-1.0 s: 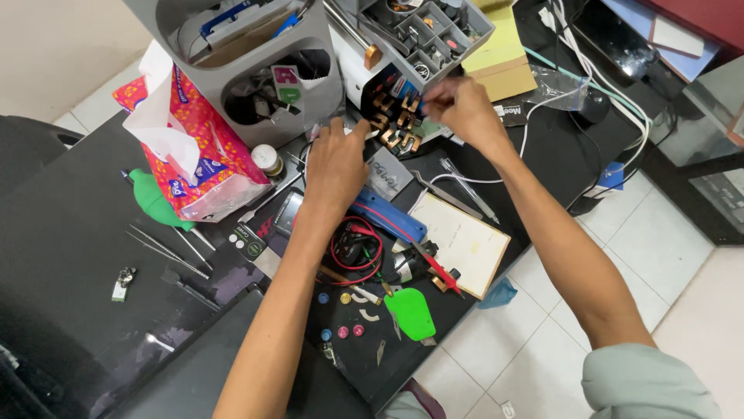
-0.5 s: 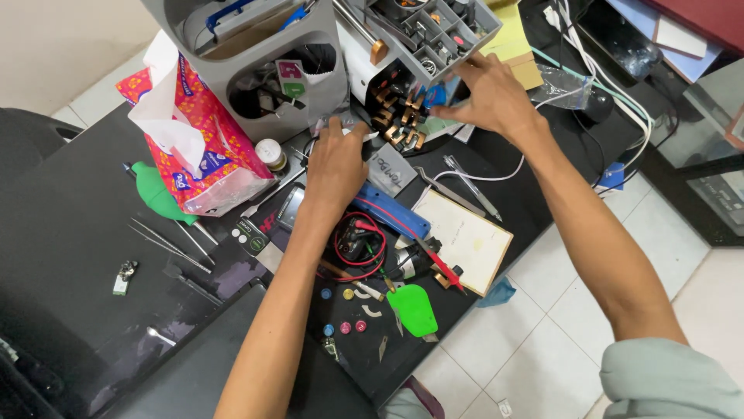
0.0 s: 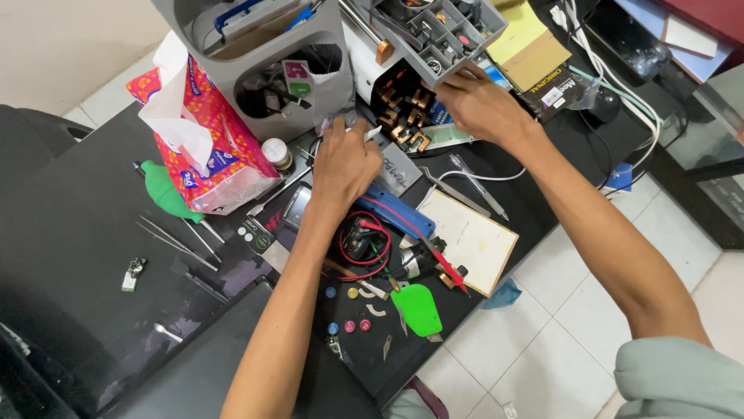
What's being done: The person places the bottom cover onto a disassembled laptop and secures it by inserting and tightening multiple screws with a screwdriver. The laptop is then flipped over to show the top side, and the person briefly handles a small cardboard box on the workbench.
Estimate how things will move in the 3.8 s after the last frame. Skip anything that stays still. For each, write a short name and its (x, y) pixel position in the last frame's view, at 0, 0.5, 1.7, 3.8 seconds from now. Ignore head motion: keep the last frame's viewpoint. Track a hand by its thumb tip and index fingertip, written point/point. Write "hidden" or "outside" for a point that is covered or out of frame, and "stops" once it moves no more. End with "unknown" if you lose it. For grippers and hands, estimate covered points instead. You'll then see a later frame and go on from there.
white cable: (491, 178) (491, 178) (463, 149) (475, 157)
slim silver metal tool: (479, 187) (479, 187) (449, 144) hidden
left hand: (369, 146)/(363, 127) (364, 142)/(360, 123) (349, 149)/(360, 119) (506, 198)/(521, 171)
right hand: (444, 103)/(436, 92) (439, 100)/(425, 73) (440, 156)/(446, 148) unknown

